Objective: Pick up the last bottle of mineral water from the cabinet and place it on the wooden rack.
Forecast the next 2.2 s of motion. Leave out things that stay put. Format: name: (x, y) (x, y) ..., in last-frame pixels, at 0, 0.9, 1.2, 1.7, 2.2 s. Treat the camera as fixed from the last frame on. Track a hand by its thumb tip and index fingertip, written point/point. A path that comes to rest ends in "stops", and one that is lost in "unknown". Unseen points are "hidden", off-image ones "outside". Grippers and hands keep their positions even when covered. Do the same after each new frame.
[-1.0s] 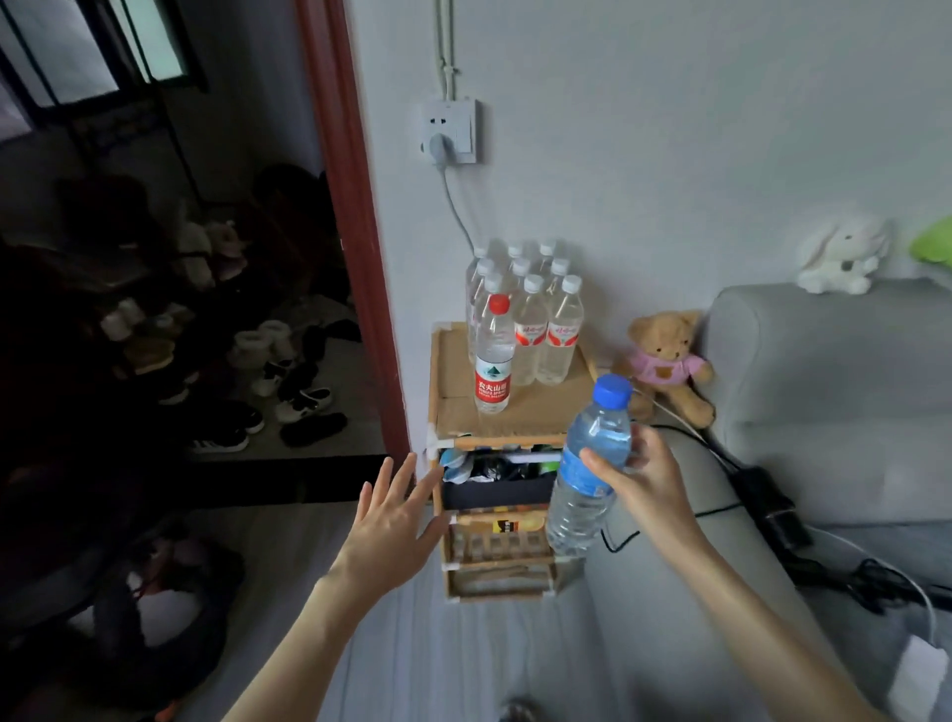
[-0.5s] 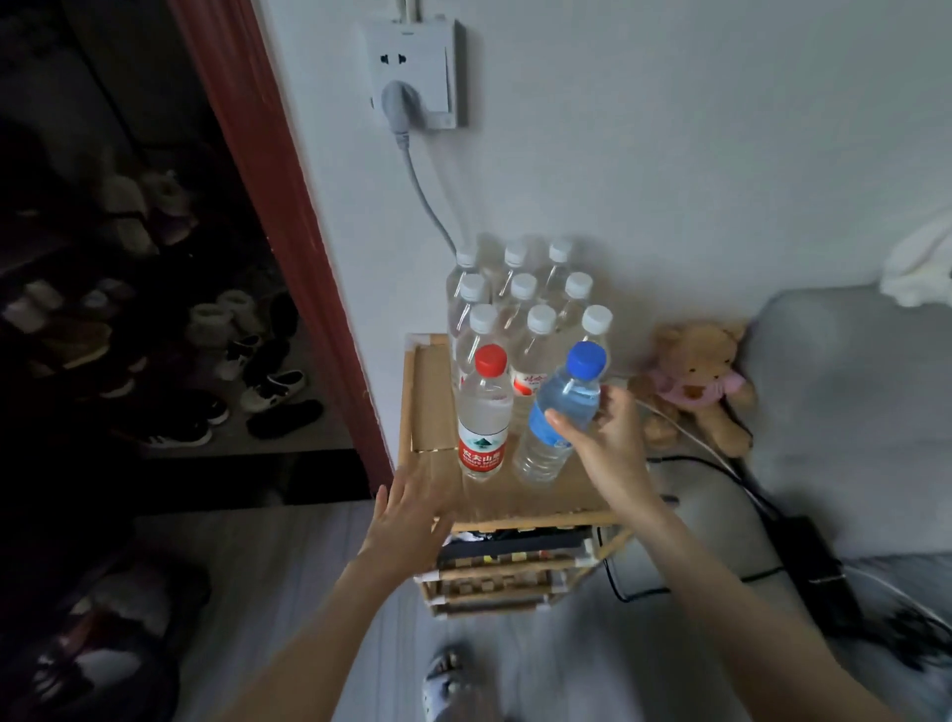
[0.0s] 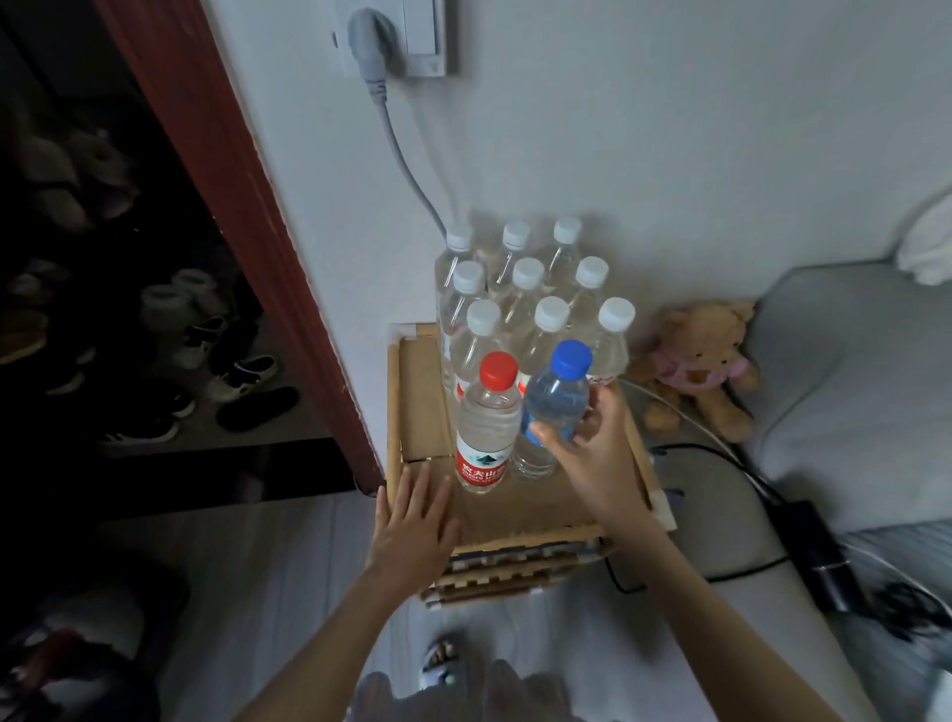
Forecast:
left hand: (457, 523)/(444, 494) (459, 519)/(449, 465) (480, 491)/(449, 453) (481, 477)/(452, 453) (486, 477)/(454, 456)
right hand: (531, 426)/(572, 381) (522, 465)/(558, 419) (515, 469)/(544, 429) (532, 470)/(550, 422) (529, 473)/(550, 420)

